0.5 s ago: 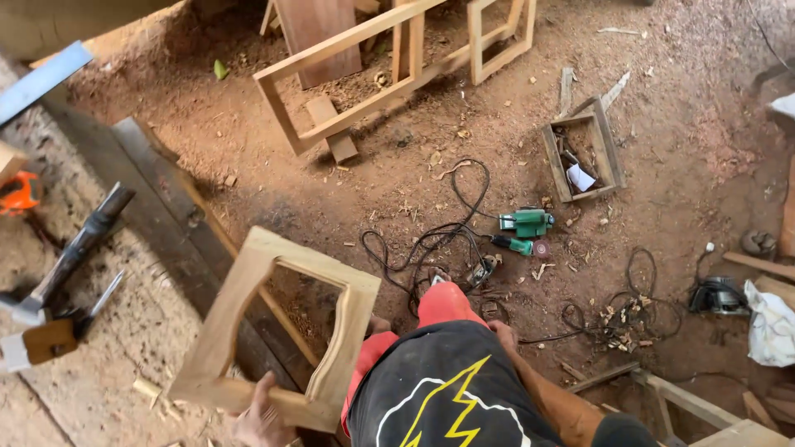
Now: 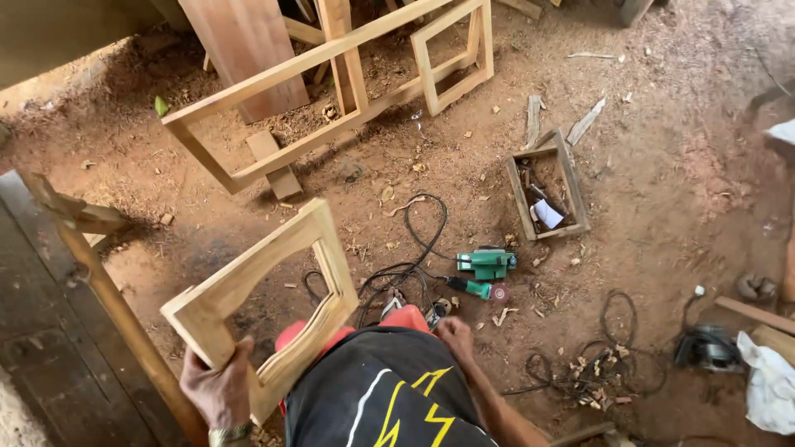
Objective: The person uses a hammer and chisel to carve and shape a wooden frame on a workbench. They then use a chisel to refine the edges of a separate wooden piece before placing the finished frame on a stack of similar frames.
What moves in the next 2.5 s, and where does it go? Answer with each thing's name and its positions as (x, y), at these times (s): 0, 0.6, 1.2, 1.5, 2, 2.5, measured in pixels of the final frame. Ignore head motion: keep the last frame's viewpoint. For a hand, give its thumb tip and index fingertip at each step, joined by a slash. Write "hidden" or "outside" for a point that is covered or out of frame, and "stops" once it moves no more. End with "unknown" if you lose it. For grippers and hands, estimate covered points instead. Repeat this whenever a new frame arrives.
wooden frame with carved wavy inner edge: (263, 308) (471, 153) (540, 100) (502, 94) (503, 72) (461, 119)
small plain rectangular wooden frame: (452, 53) (452, 53) (452, 53) (452, 53) (489, 57) (446, 115)
left hand: (252, 338)/(225, 335) (419, 190)/(406, 177) (414, 148)/(387, 130) (424, 118)/(390, 117) (470, 108)/(417, 105) (441, 166)/(414, 179)
right hand: (444, 318)/(445, 320) (490, 148)/(460, 149) (543, 106)/(528, 99) (484, 88)/(487, 86) (479, 54)/(481, 51) (439, 113)/(434, 110)

